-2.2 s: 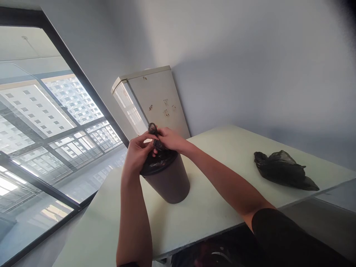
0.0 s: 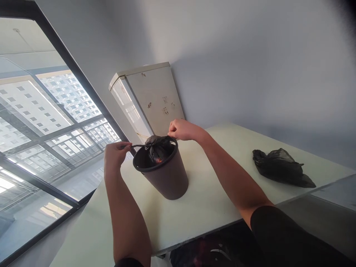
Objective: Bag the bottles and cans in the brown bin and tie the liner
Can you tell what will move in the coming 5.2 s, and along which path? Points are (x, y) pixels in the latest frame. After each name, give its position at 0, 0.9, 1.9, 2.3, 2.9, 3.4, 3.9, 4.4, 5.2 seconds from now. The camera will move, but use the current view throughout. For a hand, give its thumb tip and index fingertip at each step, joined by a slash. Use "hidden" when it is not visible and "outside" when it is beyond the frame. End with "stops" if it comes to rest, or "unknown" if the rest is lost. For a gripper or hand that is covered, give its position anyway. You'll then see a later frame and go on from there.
filled black trash bag: (158, 151) (154, 152) (231, 139) (234, 142) (238, 165) stops
empty black bin liner: (281, 168) (281, 168) (281, 168) (281, 168) (281, 168) (281, 168) (281, 168) (249, 185) (161, 154)
left hand: (131, 145)/(132, 144) (147, 129)/(143, 122) (128, 129)/(131, 128) (131, 130)/(132, 130) (125, 130)/(126, 130) (120, 133)/(121, 130) (126, 134)/(127, 129) (135, 134)/(136, 131) (152, 138)/(160, 144)

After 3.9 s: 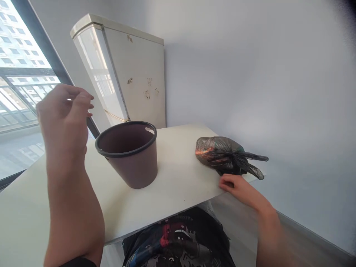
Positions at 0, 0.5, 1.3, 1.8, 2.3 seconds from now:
empty black bin liner: (228, 171) (223, 177) (146, 138) (108, 145) (122, 151)
left hand: (90, 103)/(93, 97) (106, 106)/(108, 103) (132, 117)/(139, 126) (75, 94)/(85, 116) (89, 130)/(104, 129)
right hand: (219, 181)/(224, 188) (219, 186)/(225, 192) (179, 84)/(176, 93) (149, 118)/(150, 113) (183, 73)/(178, 83)

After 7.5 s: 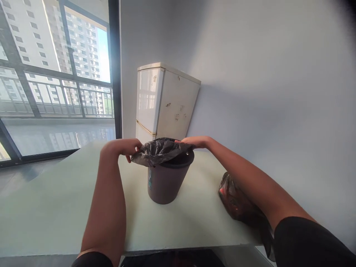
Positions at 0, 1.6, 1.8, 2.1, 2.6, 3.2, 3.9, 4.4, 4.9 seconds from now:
brown plastic bin: (165, 178) (165, 178) (160, 178) (178, 164) (207, 155) stops
filled black trash bag: (238, 200) (238, 200) (238, 200) (238, 200) (238, 200) (256, 196) (183, 167) (175, 164) (174, 165)
empty black bin liner: (162, 151) (164, 160) (160, 161) (180, 150) (212, 147) (215, 147) stops
left hand: (134, 159)/(141, 159) (144, 162)/(147, 160) (142, 159)/(145, 157) (145, 157)/(146, 153) (148, 158)/(149, 153) (160, 161)/(159, 157) (178, 178)/(181, 173) (171, 171)/(171, 173) (164, 169)/(166, 167)
right hand: (173, 146)/(180, 154) (195, 155)/(191, 154) (176, 175)/(171, 170) (194, 153)/(193, 151) (219, 152)/(215, 143) (263, 221)/(258, 213) (183, 177)/(187, 169) (188, 173)/(182, 170) (194, 170)/(192, 165)

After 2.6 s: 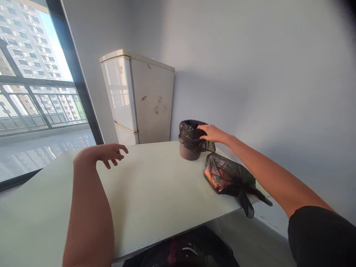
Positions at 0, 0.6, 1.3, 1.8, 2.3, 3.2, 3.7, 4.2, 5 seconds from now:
filled black trash bag: (228, 176) (233, 173) (169, 161) (161, 160) (162, 161) (167, 164) (170, 164) (170, 163) (170, 166)
left hand: (125, 161)/(128, 155) (140, 161)/(141, 156) (164, 173)/(166, 167) (156, 168)/(157, 170) (148, 167)/(151, 164) (142, 171)/(150, 161) (157, 173)/(161, 172) (141, 160)/(143, 160) (133, 165)/(132, 161)
right hand: (200, 138)/(195, 131) (243, 192)/(239, 185) (169, 171)/(173, 162) (175, 165)/(169, 164) (179, 161)/(176, 157) (173, 173)/(171, 172) (169, 174)/(168, 175) (175, 160)/(173, 160) (176, 173)/(180, 175)

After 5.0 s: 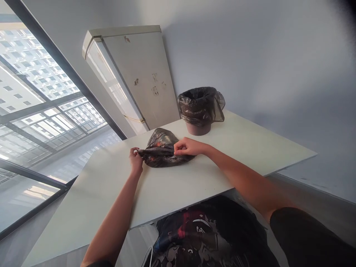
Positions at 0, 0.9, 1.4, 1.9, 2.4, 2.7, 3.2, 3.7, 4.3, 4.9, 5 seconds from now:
filled black trash bag: (164, 150) (168, 149) (170, 146) (173, 149) (175, 152) (173, 151) (173, 151) (172, 150) (176, 150) stops
clear bottle with teal cap: hidden (176, 144) (176, 144) (177, 135) (176, 139) (168, 144) (127, 136) (122, 146) stops
left hand: (140, 153)/(139, 150) (149, 150)/(150, 145) (148, 151)/(147, 141) (154, 151)/(155, 147) (154, 156)/(159, 148) (164, 157)/(156, 144) (139, 145)/(131, 145) (134, 151)/(124, 152) (129, 148)/(113, 150) (162, 153)/(163, 146) (158, 151)/(161, 146)
right hand: (175, 154)/(182, 155) (185, 147)/(173, 137) (186, 146)/(183, 141) (184, 128)/(184, 130) (198, 118)/(196, 128) (185, 125)/(183, 129) (172, 159)/(174, 162) (181, 145)/(175, 142) (188, 138)/(188, 139) (185, 143)/(188, 142) (184, 142)/(187, 141)

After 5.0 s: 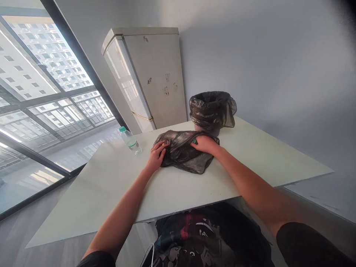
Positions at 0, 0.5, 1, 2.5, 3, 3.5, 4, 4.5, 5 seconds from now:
filled black trash bag: (185, 151) (185, 148) (184, 156) (192, 155) (192, 155) (192, 155) (192, 155) (192, 155) (186, 155)
clear bottle with teal cap: (131, 142) (131, 142) (131, 142) (131, 142) (130, 141) (121, 142) stops
clear bottle with teal cap: (191, 146) (194, 146) (175, 143) (173, 153) (174, 152) (173, 154) (174, 152) (174, 150) (110, 143)
left hand: (165, 149)/(169, 145) (159, 148)/(161, 147) (158, 153)/(159, 141) (165, 157)/(168, 143) (136, 147)/(122, 147) (132, 150)/(123, 149) (121, 145)/(115, 145) (174, 165)/(171, 144) (122, 149)/(107, 143)
right hand: (191, 143)/(194, 143) (205, 126)/(203, 133) (194, 126)/(192, 132) unknown

